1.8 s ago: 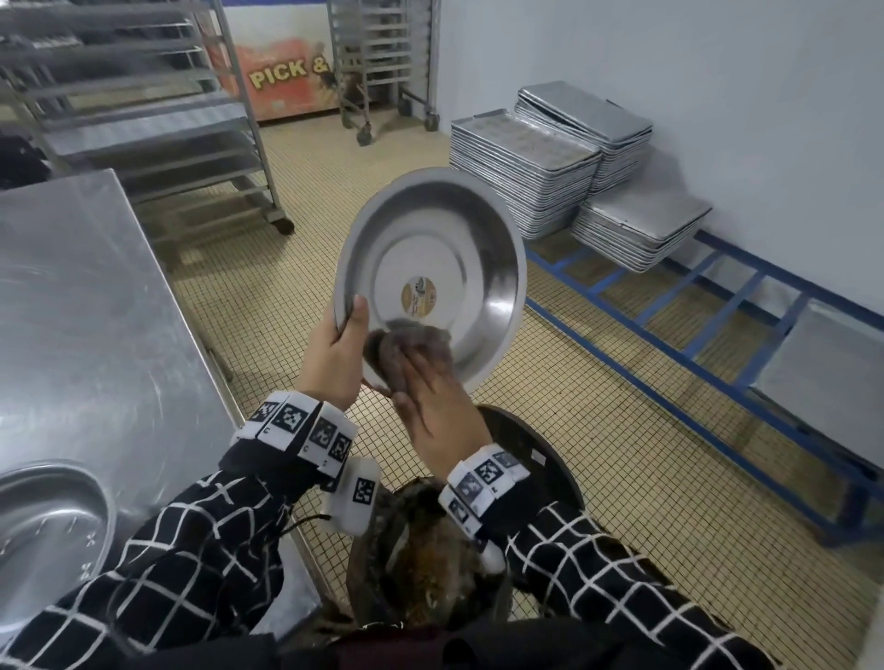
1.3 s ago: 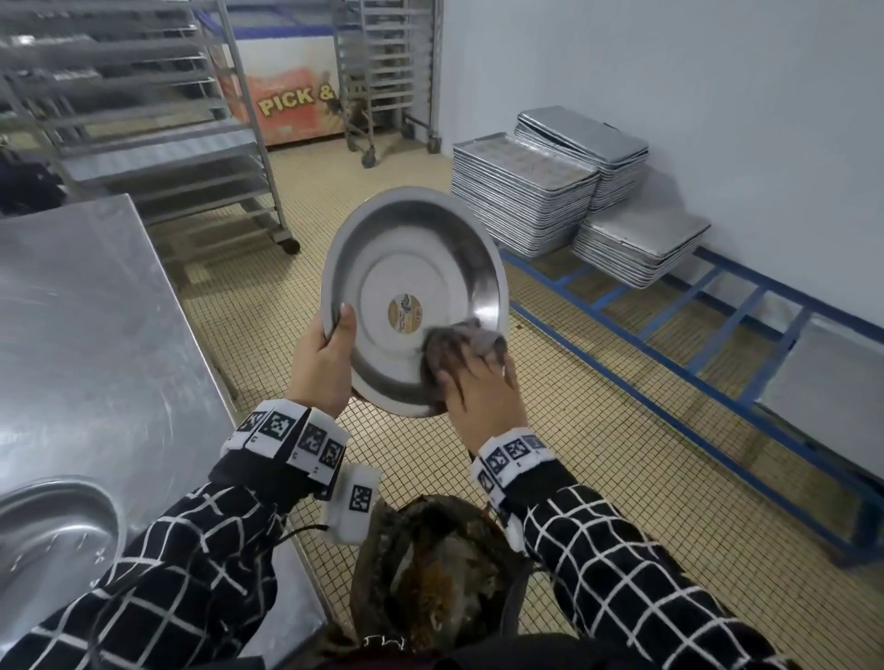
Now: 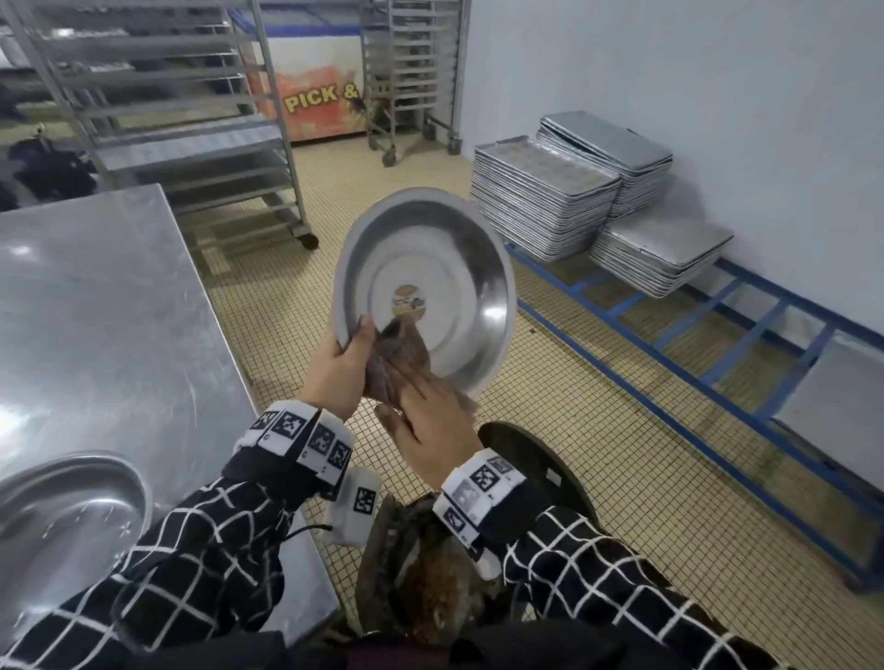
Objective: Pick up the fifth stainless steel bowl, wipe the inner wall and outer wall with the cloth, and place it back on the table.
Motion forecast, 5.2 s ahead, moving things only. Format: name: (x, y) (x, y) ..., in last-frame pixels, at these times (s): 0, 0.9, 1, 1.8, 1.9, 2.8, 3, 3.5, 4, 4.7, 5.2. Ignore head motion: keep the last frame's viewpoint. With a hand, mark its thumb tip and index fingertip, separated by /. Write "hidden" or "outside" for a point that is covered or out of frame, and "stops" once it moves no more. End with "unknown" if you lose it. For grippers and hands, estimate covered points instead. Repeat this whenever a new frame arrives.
shallow steel bowl with round sticker: (424, 294) (442, 338) (443, 344) (412, 276) (399, 288) (426, 309) (433, 333) (439, 369) (392, 272) (405, 299) (416, 328)
gray-brown cloth: (398, 358) (525, 303) (530, 302) (499, 365) (503, 353) (441, 365) (509, 333) (528, 336) (461, 370) (439, 342) (467, 328)
left hand: (365, 314)/(373, 316) (375, 323)/(388, 332) (378, 323)/(389, 336) (370, 331)/(370, 320) (358, 327)/(358, 312) (358, 300)/(377, 310) (367, 317)/(382, 333) (373, 352)/(376, 348) (363, 332)/(357, 315) (337, 293)/(355, 294) (350, 312)/(365, 325)
right hand: (388, 398)/(383, 363) (512, 314)/(538, 283) (520, 310)/(530, 290) (512, 334)/(505, 339) (506, 339)/(497, 338) (440, 389)/(436, 358) (495, 352)/(505, 321) (518, 341)/(522, 360) (479, 321)/(472, 342) (430, 367)/(430, 341) (460, 356)/(467, 320)

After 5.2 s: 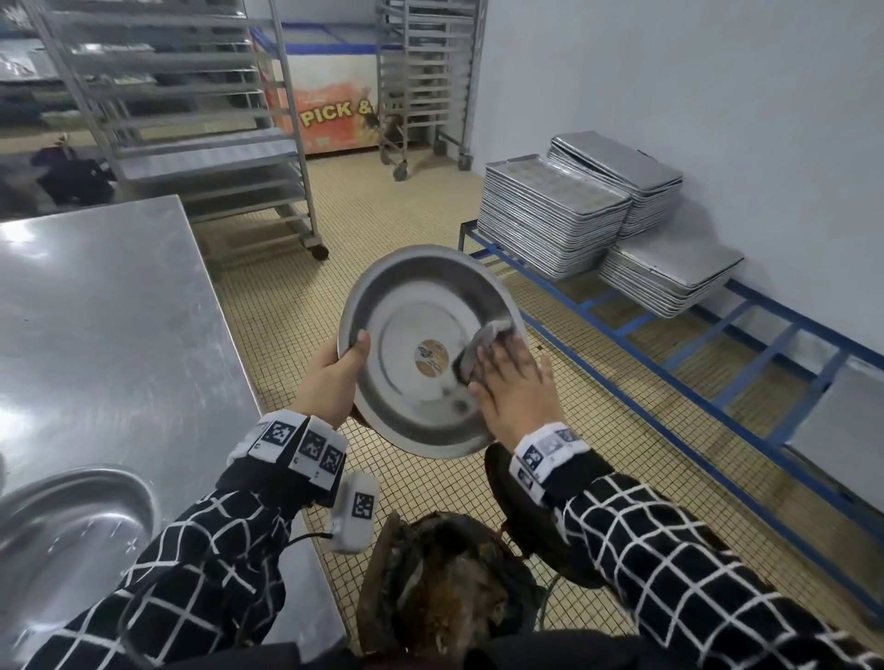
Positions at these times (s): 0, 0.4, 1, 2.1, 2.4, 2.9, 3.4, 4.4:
shallow steel bowl with round sticker: (432, 349) (440, 381) (455, 361) (442, 348) (461, 305) (465, 328) (464, 331) (469, 350)
gray-brown cloth: (482, 349) (501, 321) (549, 345) (539, 343) (546, 337) (569, 322) (562, 333) (563, 327)
left hand: (367, 332)/(381, 345) (375, 355)/(388, 377) (387, 360)/(399, 367) (365, 325)/(387, 330) (419, 329)/(440, 343) (382, 308)/(416, 320) (391, 319)/(420, 333) (389, 324)/(411, 338)
right hand: (475, 378)/(482, 341) (512, 325)/(516, 301) (548, 337)/(549, 350) (539, 335)/(538, 346) (547, 325)/(551, 334) (568, 315)/(570, 325) (554, 326)/(554, 328) (562, 319)/(558, 325)

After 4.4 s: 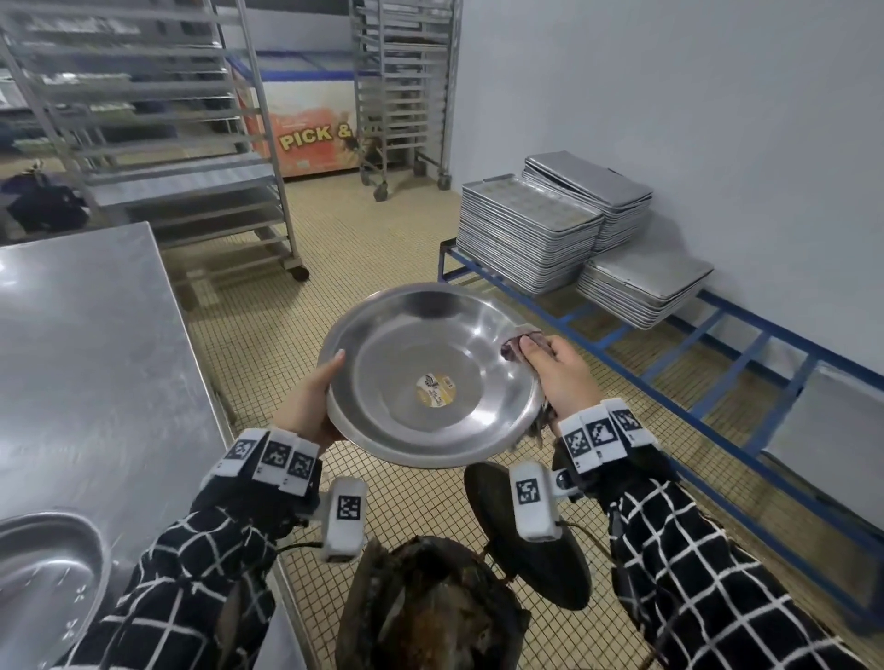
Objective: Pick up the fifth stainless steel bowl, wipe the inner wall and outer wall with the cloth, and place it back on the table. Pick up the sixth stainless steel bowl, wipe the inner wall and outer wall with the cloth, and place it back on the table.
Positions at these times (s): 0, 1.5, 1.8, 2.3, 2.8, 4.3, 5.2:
shallow steel bowl with round sticker: (432, 374) (25, 421) (30, 421) (37, 412) stops
deep steel bowl with barcode label: hidden outside outside outside outside outside (321, 438)
gray-brown cloth: (524, 348) (111, 380) (115, 382) outside hidden outside (416, 363)
left hand: (349, 351)/(374, 364) outside outside outside outside outside unknown
right hand: (522, 340)/(520, 346) (111, 375)/(124, 379) (116, 377)/(135, 384) outside outside outside (422, 382)/(402, 357)

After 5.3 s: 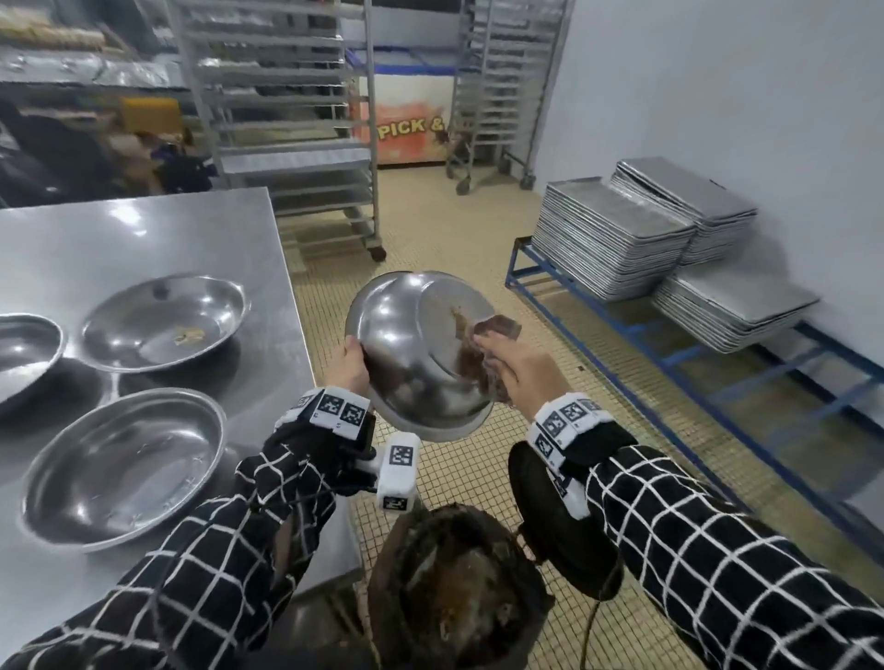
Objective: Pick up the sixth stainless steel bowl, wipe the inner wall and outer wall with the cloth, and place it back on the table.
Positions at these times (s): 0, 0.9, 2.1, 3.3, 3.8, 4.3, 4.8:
deep steel bowl with barcode label: (424, 355) (429, 324) (493, 328) (495, 390) (491, 390) (498, 407) (487, 430)
gray-brown cloth: (490, 345) (484, 379) (581, 295) (530, 322) (536, 325) (596, 390) (540, 360)
left hand: (359, 329)/(372, 351) (378, 298)/(394, 312) (435, 274)/(453, 290) (470, 317)/(475, 341) (471, 321)/(470, 352) (449, 337)/(457, 353) (469, 360)/(469, 383)
right hand: (493, 367)/(477, 343) (492, 377)/(484, 347) (566, 315)/(588, 288) (510, 339)/(512, 316) (497, 348)/(506, 315) (603, 386)/(589, 388) (543, 362)/(539, 356)

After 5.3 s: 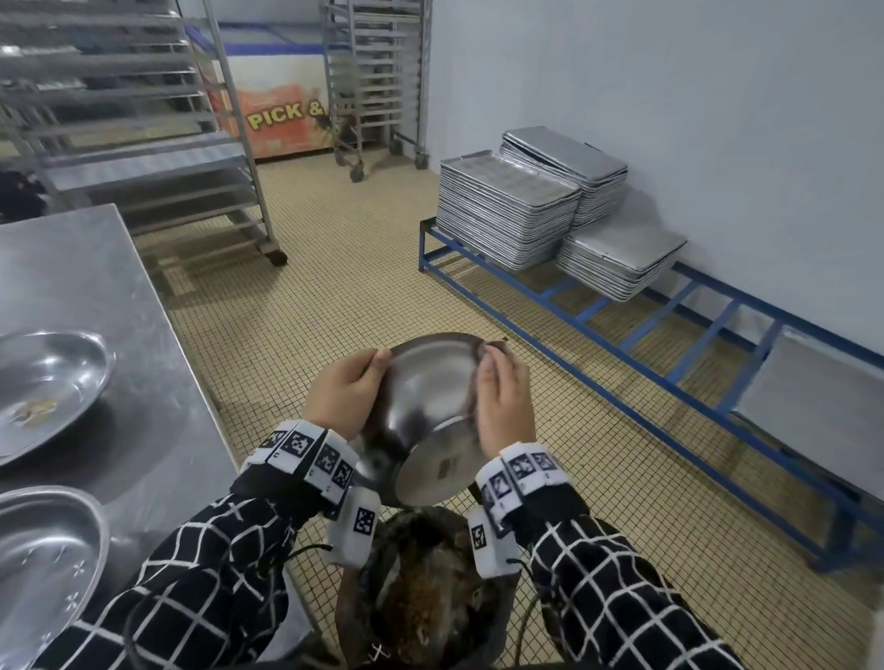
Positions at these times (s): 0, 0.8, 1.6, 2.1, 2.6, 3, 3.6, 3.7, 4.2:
deep steel bowl with barcode label: (431, 419) (446, 416) (427, 446) (438, 420) (439, 423) (444, 430) (428, 419) (428, 422) (424, 413)
gray-brown cloth: (495, 351) hidden (473, 376) (517, 371) (531, 371) (541, 399) (451, 347) (473, 337) (463, 342)
left hand: (387, 348)/(396, 370) (388, 357)/(398, 379) (410, 381)/(406, 409) (383, 353)/(394, 376) (390, 358)/(396, 381) (379, 386)/(385, 384) (388, 362)/(397, 384) (380, 362)/(392, 381) (389, 352)/(398, 376)
right hand: (490, 366)/(489, 362) (524, 400)/(506, 410) (457, 381)/(464, 367) (514, 382)/(515, 364) (523, 377)/(514, 370) (531, 385)/(523, 397) (423, 383)/(425, 353) (459, 364)/(457, 334) (435, 372)/(437, 333)

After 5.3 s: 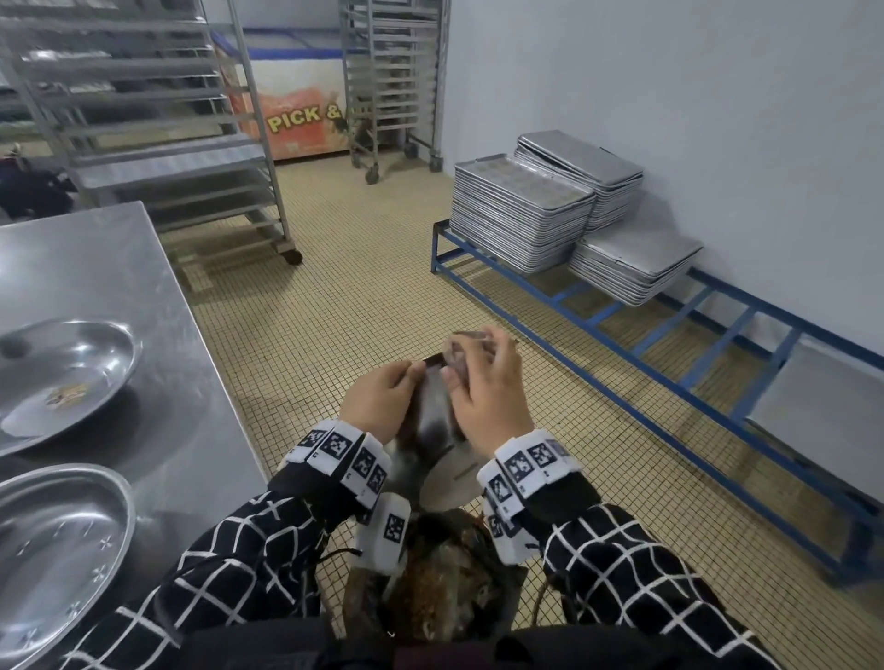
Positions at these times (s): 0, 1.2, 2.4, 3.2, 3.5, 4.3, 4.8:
deep steel bowl with barcode label: (439, 431) (457, 385) (476, 374) (442, 297) (461, 317) (491, 287) (496, 269)
gray-brown cloth: (468, 351) (540, 436) (551, 411) (531, 396) (515, 312) (508, 280) (471, 360)
left hand: (424, 359)/(427, 385) (383, 328)/(388, 380) (487, 380)/(461, 391) (390, 326)/(394, 326) (413, 303)/(417, 305) (422, 289)/(428, 292) (417, 312)/(413, 292)
right hand: (449, 371)/(457, 347) (552, 353)/(536, 359) (535, 380)/(537, 384) (535, 355)/(543, 358) (513, 299)/(519, 281) (524, 290)/(519, 269) (475, 365)/(468, 356)

